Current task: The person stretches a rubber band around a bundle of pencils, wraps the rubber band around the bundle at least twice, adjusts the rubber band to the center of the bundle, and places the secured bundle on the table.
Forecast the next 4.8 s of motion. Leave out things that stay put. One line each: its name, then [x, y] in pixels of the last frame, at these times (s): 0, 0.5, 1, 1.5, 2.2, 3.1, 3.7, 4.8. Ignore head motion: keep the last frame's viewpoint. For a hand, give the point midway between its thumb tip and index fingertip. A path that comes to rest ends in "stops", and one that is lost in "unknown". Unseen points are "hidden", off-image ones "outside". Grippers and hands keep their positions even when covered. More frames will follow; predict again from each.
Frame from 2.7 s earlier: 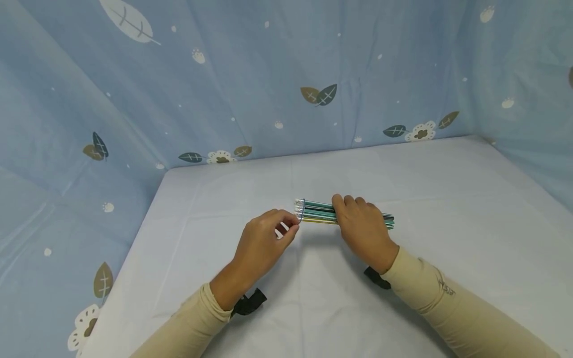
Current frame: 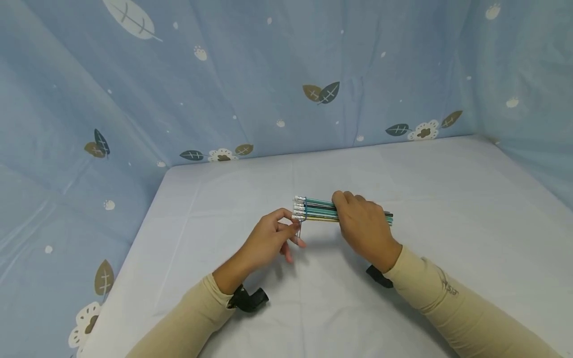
bundle of green pencils: [343, 213] [337, 219] [336, 223] [338, 225] [340, 224] [345, 217] stops
blue rubber band: [303, 217] [298, 221] [295, 228] [295, 230] [296, 224] [301, 212] [302, 212] [301, 217]
left hand: [298, 227] [288, 217] [286, 218] [287, 221] [291, 218] [293, 213] [299, 216] [299, 215]
right hand: [341, 209] [336, 216] [331, 220] [331, 224] [337, 221] [342, 214] stops

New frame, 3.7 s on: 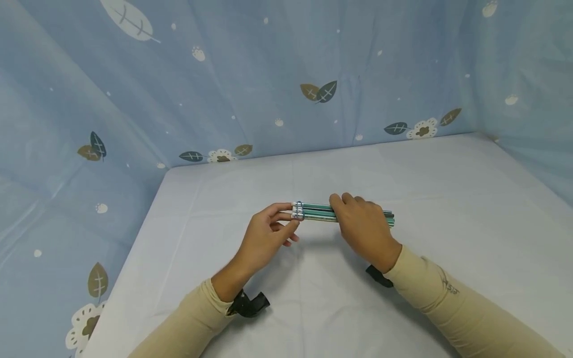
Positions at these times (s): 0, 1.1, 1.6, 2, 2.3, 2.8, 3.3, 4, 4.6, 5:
bundle of green pencils: [343, 215] [341, 218] [339, 220] [337, 222] [334, 226] [336, 222] [336, 224] [331, 229] stops
blue rubber band: [300, 211] [299, 216] [300, 220] [300, 224] [301, 228] [304, 224] [304, 226] [306, 231] stops
left hand: [297, 215] [297, 214] [304, 222] [307, 227] [312, 229] [300, 227] [304, 229] [313, 234] [316, 236] [307, 232]
right hand: [341, 212] [340, 215] [337, 217] [335, 219] [332, 222] [336, 219] [335, 221] [330, 226] stops

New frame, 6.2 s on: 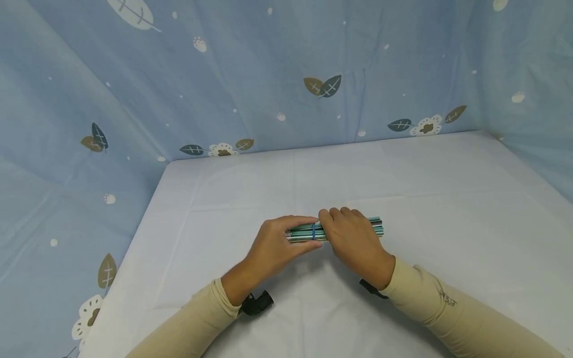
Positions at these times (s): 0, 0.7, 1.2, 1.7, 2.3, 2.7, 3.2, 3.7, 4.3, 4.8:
bundle of green pencils: [333, 231] [334, 227] [331, 225] [324, 219] [324, 220] [325, 220] [323, 226] stops
blue rubber band: [313, 232] [316, 229] [313, 226] [306, 219] [304, 221] [303, 222] [305, 228] [306, 231] [307, 233] [309, 228]
left hand: [320, 236] [311, 224] [305, 220] [297, 213] [298, 216] [302, 226] [307, 232] [311, 235] [313, 236] [306, 231]
right hand: [330, 227] [332, 223] [333, 221] [341, 212] [344, 215] [344, 216] [341, 221] [336, 225] [334, 226] [338, 222]

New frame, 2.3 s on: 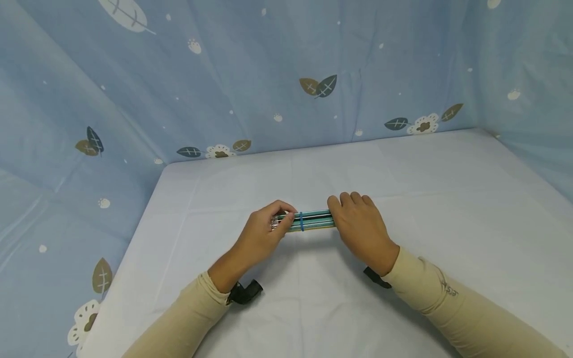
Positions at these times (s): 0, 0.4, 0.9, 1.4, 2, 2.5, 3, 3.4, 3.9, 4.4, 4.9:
bundle of green pencils: [321, 220] [322, 221] [320, 226] [320, 230] [321, 231] [318, 228] [318, 230] stops
blue rubber band: [301, 222] [300, 223] [302, 228] [303, 232] [304, 234] [307, 229] [307, 231] stops
left hand: [295, 216] [300, 227] [304, 232] [309, 236] [310, 237] [303, 231] [305, 234] [309, 237] stops
right hand: [341, 214] [341, 216] [338, 221] [333, 225] [332, 226] [335, 222] [335, 225] [332, 228] stops

